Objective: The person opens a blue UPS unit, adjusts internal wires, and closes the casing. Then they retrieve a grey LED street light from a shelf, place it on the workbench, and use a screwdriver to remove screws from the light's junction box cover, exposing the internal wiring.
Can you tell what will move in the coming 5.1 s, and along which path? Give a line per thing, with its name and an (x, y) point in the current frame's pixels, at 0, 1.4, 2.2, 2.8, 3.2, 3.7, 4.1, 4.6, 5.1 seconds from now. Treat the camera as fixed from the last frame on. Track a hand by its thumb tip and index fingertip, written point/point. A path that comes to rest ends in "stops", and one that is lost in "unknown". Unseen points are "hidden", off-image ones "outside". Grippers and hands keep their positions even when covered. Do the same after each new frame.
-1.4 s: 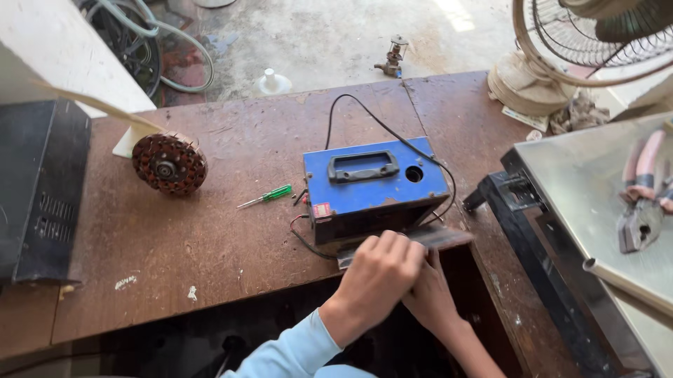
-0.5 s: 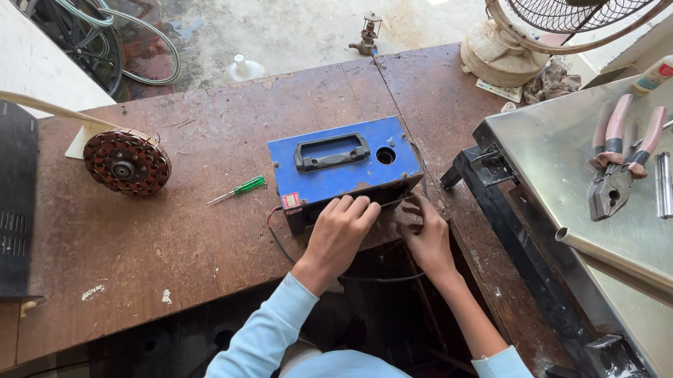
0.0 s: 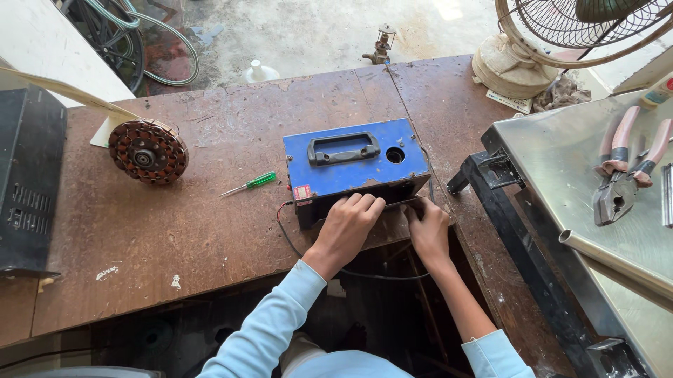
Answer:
blue UPS unit: (355, 170) (355, 170) (356, 170) (354, 177) (350, 174) (349, 176) (335, 161) (334, 147) (335, 149)
black metal UPS back panel: (368, 207) (365, 207) (358, 207) (358, 215) (353, 211) (352, 213) (329, 193) (339, 164) hidden
left hand: (367, 216)/(376, 205) (350, 209)/(336, 176) (328, 210)/(314, 171) (318, 219)/(319, 184) (309, 214)/(311, 181) (309, 215)/(308, 184) (293, 200)/(264, 118) (315, 190)/(270, 140) (303, 185)/(264, 137)
right hand: (408, 205)/(408, 196) (405, 214)/(415, 194) (387, 189)/(413, 168) (401, 193)/(410, 184) (396, 186)/(405, 180) (389, 183)/(399, 177) (376, 171)/(387, 170) (368, 124)/(371, 118) (338, 148)/(358, 150)

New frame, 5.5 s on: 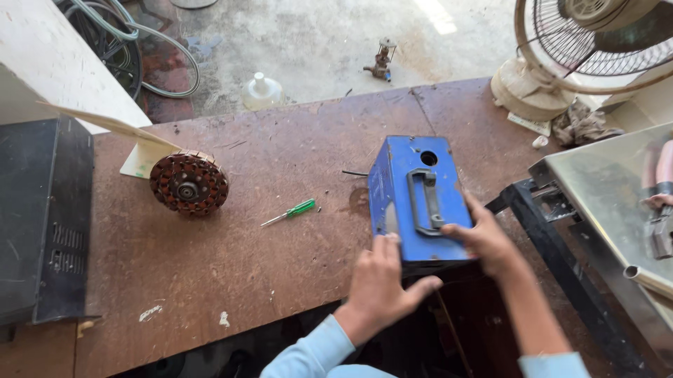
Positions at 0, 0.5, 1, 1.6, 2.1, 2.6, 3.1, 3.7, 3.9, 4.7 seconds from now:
blue UPS unit: (417, 202) (411, 208) (413, 197) (407, 186) stops
left hand: (435, 282)/(390, 239) (371, 201)/(396, 140) (380, 211)/(376, 152) (381, 205)/(364, 150) (369, 203)/(363, 152) stops
right hand: (437, 232)/(451, 189) (445, 196)/(444, 205) (437, 165)/(441, 170) (434, 148)/(436, 161) (436, 148)/(443, 150) (425, 147)/(435, 157) stops

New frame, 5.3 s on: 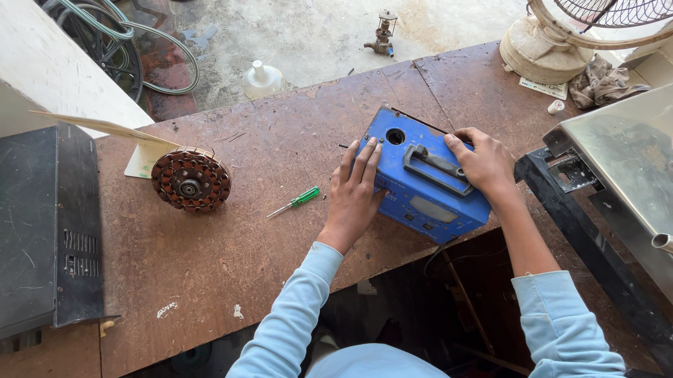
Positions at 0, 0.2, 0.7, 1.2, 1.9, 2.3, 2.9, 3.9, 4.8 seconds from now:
blue UPS unit: (425, 176) (425, 176) (424, 177) (420, 176) (417, 176) (417, 176) (412, 170) (406, 183) (339, 225)
left hand: (388, 194)/(378, 148) (387, 194)/(377, 147) (420, 168)/(394, 142) (422, 144)/(412, 119) (420, 146)/(410, 122) (420, 145)/(409, 123) (418, 148)/(402, 124) (370, 234)/(355, 195) (336, 347)/(331, 301)
right hand: (447, 138)/(458, 134) (443, 136)/(458, 131) (441, 134)/(451, 137) (437, 131)/(460, 123) (437, 135)/(450, 136) (438, 134)/(450, 137) (447, 124)/(455, 129) (451, 142)/(446, 147) (356, 334)/(373, 302)

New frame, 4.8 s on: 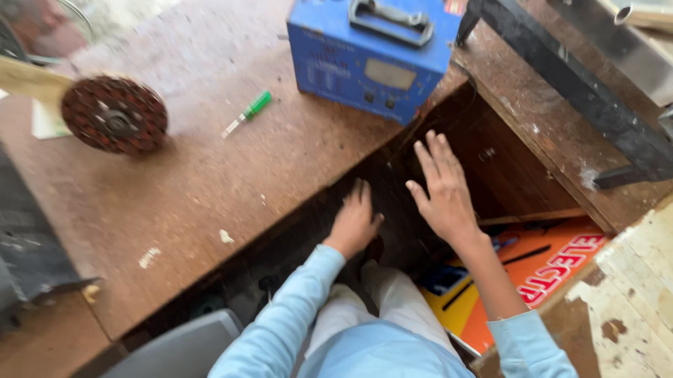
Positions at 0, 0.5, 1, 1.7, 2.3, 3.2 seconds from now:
left hand: (386, 213)/(367, 172) (344, 191)/(334, 163) (342, 151)/(343, 142) (332, 172)/(324, 159) (510, 341)/(526, 314) (498, 316)/(521, 302)
right hand: (408, 180)/(419, 139) (365, 218)/(365, 199) (399, 222)/(408, 196) (478, 343)/(516, 341) (529, 332)/(555, 321) (514, 322)/(547, 297)

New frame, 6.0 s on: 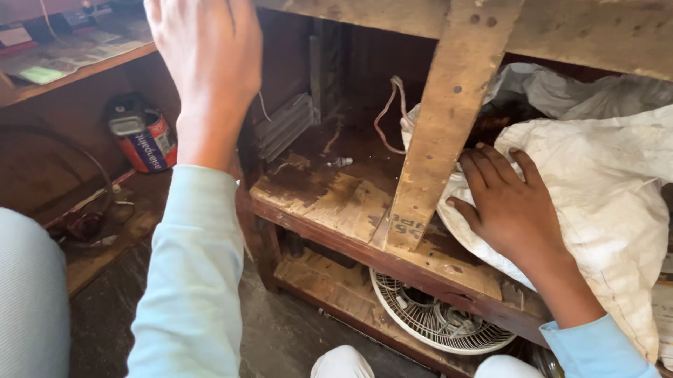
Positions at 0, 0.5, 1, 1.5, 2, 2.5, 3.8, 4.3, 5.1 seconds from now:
right hand: (453, 199)/(467, 153) (457, 188)/(463, 148) (442, 196)/(452, 152) (635, 262)/(629, 242) outside outside outside outside outside

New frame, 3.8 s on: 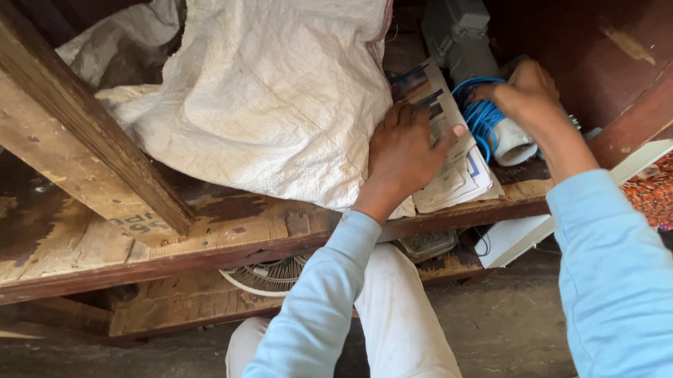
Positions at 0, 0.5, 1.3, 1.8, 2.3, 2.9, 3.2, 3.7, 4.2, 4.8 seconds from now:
grey LED street light with blue wire: (461, 31) outside (416, 48) (437, 182) (331, 320) outside hidden hidden hidden hidden
left hand: (482, 113)/(432, 88) (391, 10)/(415, 38) (444, 69)/(432, 76) (446, 235)/(431, 200) (459, 190)/(410, 89) outside outside unknown
right hand: (465, 96)/(504, 74) (475, 109)/(515, 71) (467, 184)/(511, 121) (515, 295)/(546, 256) (501, 256)/(507, 251) (200, 297)/(154, 238) outside unknown

